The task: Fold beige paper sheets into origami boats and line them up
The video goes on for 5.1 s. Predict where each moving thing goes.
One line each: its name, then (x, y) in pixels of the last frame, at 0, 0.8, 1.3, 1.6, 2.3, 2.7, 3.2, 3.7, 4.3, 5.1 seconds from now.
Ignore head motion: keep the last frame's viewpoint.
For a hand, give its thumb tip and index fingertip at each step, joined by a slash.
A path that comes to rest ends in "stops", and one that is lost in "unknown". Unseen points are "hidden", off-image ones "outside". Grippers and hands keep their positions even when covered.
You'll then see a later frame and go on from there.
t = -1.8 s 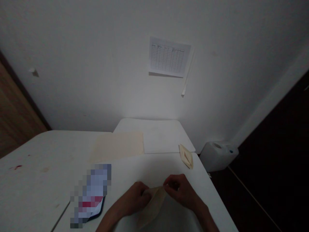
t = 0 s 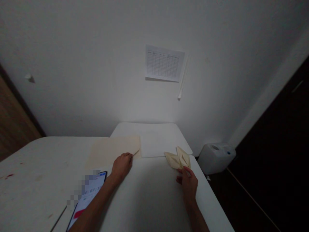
beige paper sheet: (115, 150) (116, 150) (126, 165) (126, 163) (115, 150) (113, 150) (113, 150) (134, 152) (143, 185) (151, 201)
left hand: (131, 158)/(132, 159) (128, 158)/(133, 154) (137, 177)/(144, 173) (136, 176)/(143, 172) (129, 157)/(131, 157) (131, 158)/(131, 159) (132, 151)/(130, 157) (121, 146)/(126, 157) (115, 184)/(111, 176) (156, 199)/(161, 182)
right hand: (183, 167)/(184, 167) (172, 177)/(172, 176) (170, 179)/(170, 178) (169, 179)/(168, 179) (168, 180)/(167, 180) (168, 181)/(167, 180) (168, 181)/(167, 181) (167, 177)/(167, 173) (167, 183)/(172, 173) (162, 197)/(158, 182)

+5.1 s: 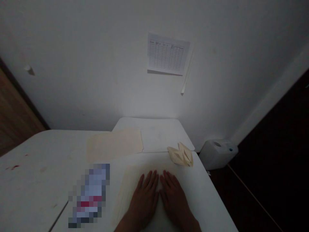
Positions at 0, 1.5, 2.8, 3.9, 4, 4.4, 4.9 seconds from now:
left hand: (158, 192)/(162, 176) (144, 184)/(144, 168) (135, 179)/(128, 168) (129, 176)/(124, 172) (131, 177)/(128, 170) (159, 176)/(166, 169) (139, 162)/(140, 165)
right hand: (163, 191)/(160, 176) (161, 183)/(163, 168) (176, 182)/(180, 173) (183, 182)/(184, 177) (181, 181)/(183, 176) (170, 179)/(167, 173) (171, 184)/(171, 177)

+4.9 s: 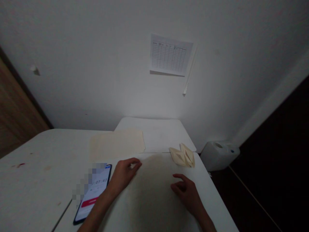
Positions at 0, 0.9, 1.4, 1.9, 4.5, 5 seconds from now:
beige paper sheet: (155, 189) (158, 190) (156, 192) (154, 190) (161, 201) (161, 201)
left hand: (141, 163)/(142, 165) (133, 185)/(132, 189) (140, 174)/(140, 177) (140, 174)/(139, 176) (146, 178)/(145, 178) (147, 178)/(145, 181)
right hand: (173, 185)/(172, 178) (181, 185)/(186, 177) (188, 177)/(180, 175) (175, 176)/(177, 167) unknown

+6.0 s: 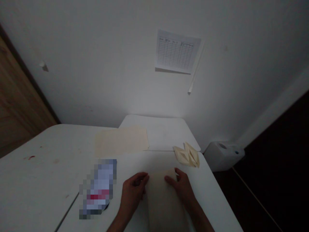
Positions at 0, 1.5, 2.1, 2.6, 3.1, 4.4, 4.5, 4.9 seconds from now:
beige paper sheet: (165, 200) (155, 196) (154, 195) (154, 195) (154, 196) (155, 196) stops
left hand: (150, 176)/(148, 177) (145, 169)/(147, 168) (143, 168)/(146, 170) (143, 168)/(145, 169) (144, 168)/(145, 169) (137, 231)/(143, 208) (138, 230)/(143, 210) (139, 229)/(144, 219)
right hand: (165, 177)/(167, 171) (168, 174)/(164, 171) (168, 190)/(166, 169) (167, 194)/(165, 187) (167, 207)/(166, 190) (169, 227)/(166, 188) (169, 225)/(166, 188) (175, 206)/(168, 195)

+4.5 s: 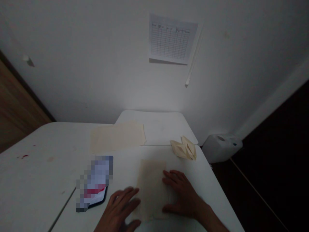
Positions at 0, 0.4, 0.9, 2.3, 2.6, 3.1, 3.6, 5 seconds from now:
beige paper sheet: (152, 189) (154, 189) (158, 191) (156, 189) (161, 189) (156, 166) (157, 166) (153, 172)
left hand: (136, 221)/(141, 202) (137, 219)/(141, 210) (146, 177)/(147, 174) (143, 172)/(144, 174) (142, 180)/(147, 171) (144, 168)/(144, 172) (147, 172)/(146, 177) (142, 181)/(146, 175)
right hand: (166, 215)/(163, 181) (172, 197)/(165, 188) (168, 176)/(166, 175) (165, 168)/(165, 165) (167, 169)/(168, 163) (170, 167)/(166, 170) (168, 167)/(167, 172) (162, 176)/(163, 177)

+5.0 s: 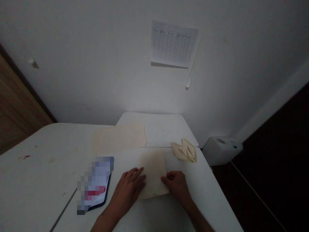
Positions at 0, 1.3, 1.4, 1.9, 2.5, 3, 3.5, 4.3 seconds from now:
left hand: (142, 183)/(147, 177) (142, 184)/(146, 176) (141, 184)/(146, 176) (143, 193)/(153, 185) (157, 197)/(156, 192) (160, 197)/(153, 184) stops
right hand: (163, 178)/(163, 180) (169, 201)/(164, 174) (169, 201)/(164, 173) (168, 201)/(164, 174) (165, 187)/(163, 180) (165, 188)/(165, 173) (164, 179)/(165, 165) (168, 155)/(170, 155)

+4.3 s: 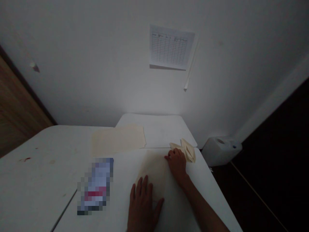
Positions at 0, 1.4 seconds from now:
left hand: (159, 198)/(153, 185) (155, 172)/(156, 159)
right hand: (167, 155)/(169, 156) (161, 171)/(160, 163)

